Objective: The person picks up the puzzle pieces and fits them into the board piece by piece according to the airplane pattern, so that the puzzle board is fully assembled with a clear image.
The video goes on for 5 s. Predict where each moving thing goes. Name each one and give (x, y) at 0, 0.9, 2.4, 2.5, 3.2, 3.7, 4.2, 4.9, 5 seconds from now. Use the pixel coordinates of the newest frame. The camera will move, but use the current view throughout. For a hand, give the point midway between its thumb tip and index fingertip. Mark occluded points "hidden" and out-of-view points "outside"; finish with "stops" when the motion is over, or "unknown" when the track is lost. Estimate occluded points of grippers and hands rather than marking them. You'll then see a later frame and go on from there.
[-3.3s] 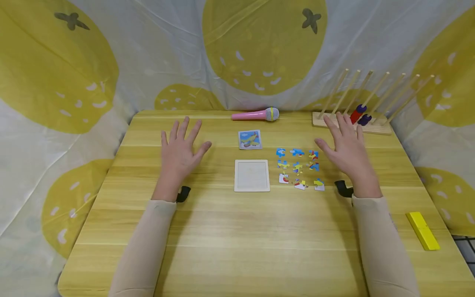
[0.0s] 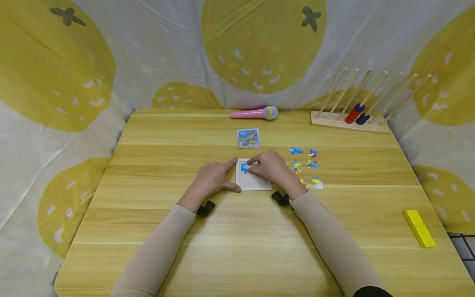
blue sky edge puzzle piece: (296, 151) hidden (296, 151) (296, 150) (296, 148) (260, 160) (256, 164) stops
right hand: (242, 167) (275, 143) (295, 150) (295, 151) (294, 149) (258, 161) (253, 164) (249, 165) (249, 166)

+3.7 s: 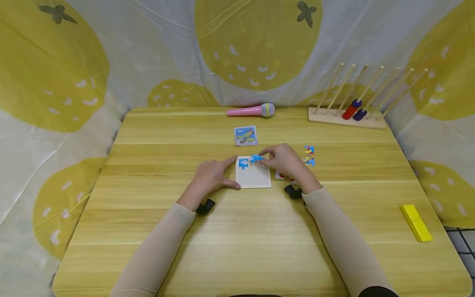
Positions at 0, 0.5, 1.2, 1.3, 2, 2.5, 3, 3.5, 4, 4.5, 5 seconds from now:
corner puzzle piece with red airplane tail: (310, 149) (310, 149) (310, 149) (310, 149) (310, 149) (310, 149) (309, 149) (310, 149) (309, 149) (286, 151) (263, 161)
right hand: (254, 159) (250, 162) (246, 163) (246, 164) (247, 163) (302, 140) (307, 148) (307, 150) (307, 150) (283, 152) (259, 163)

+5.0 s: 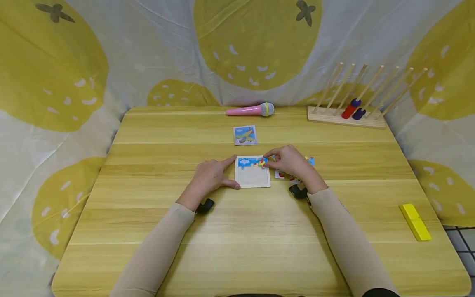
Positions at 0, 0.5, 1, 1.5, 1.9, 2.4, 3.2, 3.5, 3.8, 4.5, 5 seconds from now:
blue puzzle piece with yellow wing: (279, 160) (279, 160) (279, 160) (279, 160) (279, 160) (279, 160) (278, 159) (274, 156) (250, 166) (244, 171) (244, 172)
right hand: (258, 162) (256, 162) (255, 164) (282, 154) (276, 159) (276, 160) (275, 160) (270, 159) (247, 166) (240, 170) (240, 172)

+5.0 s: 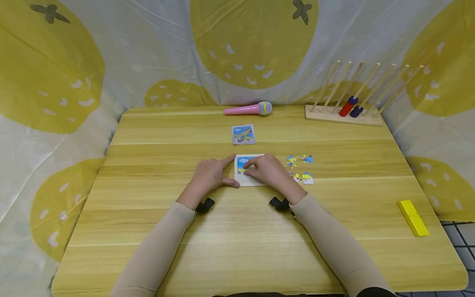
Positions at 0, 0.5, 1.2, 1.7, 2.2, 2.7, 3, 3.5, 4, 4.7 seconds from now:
puzzle piece with yellow airplane body: (292, 161) (292, 161) (292, 161) (292, 161) (292, 161) (292, 161) (270, 164) (252, 170) stops
right hand: (238, 171) (284, 156) (290, 163) (290, 163) (290, 163) (290, 162) (268, 165) (248, 169) (246, 170) (244, 171)

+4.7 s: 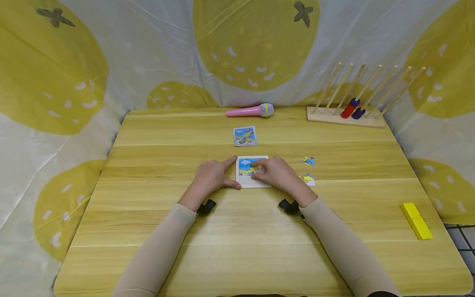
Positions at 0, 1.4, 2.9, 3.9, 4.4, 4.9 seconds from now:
blue edge puzzle piece with yellow tip: (309, 161) (309, 161) (308, 160) (264, 170) stops
right hand: (246, 172) (310, 160) (307, 162) (259, 171) (256, 172) (256, 172)

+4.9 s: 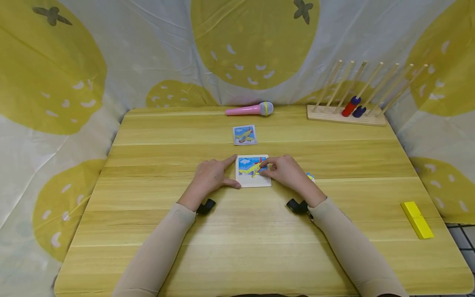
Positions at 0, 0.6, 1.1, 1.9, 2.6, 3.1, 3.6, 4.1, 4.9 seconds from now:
white corner puzzle piece with red mark: (279, 173) (279, 173) (279, 173) (280, 172) (273, 171) (245, 178) stops
right hand: (255, 172) (264, 164) (280, 171) (277, 173) (271, 173) (242, 180) (241, 180) (243, 176) (296, 178)

